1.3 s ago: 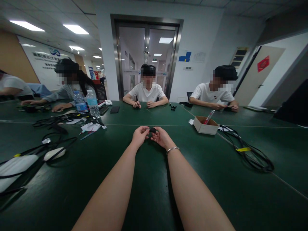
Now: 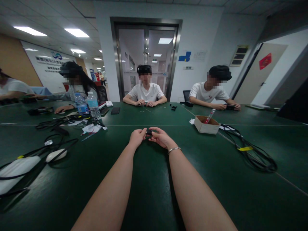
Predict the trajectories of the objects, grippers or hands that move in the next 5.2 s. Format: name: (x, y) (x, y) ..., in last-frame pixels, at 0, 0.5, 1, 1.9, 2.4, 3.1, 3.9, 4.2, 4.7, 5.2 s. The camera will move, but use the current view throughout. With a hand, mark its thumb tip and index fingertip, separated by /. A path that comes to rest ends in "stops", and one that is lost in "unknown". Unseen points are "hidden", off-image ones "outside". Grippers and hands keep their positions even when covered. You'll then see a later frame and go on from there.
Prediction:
left hand: (146, 128)/(145, 136) (146, 128)/(145, 137) (147, 131)/(147, 129) (145, 129)/(146, 129) (144, 129)/(146, 130) (145, 129)/(147, 130) (145, 129)/(147, 129) (146, 130)/(147, 129) (145, 131)/(147, 129) (144, 130)/(144, 126)

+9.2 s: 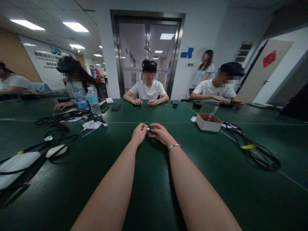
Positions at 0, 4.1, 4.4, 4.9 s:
small black device with a metal end: (150, 129) (155, 131) (156, 132) (154, 132)
left hand: (146, 126)/(147, 128) (138, 138)/(140, 131) (153, 131)/(155, 129) (149, 129)/(150, 131)
right hand: (151, 131)/(151, 126) (152, 135)/(152, 131) (153, 137)/(153, 133) (157, 134)/(155, 129)

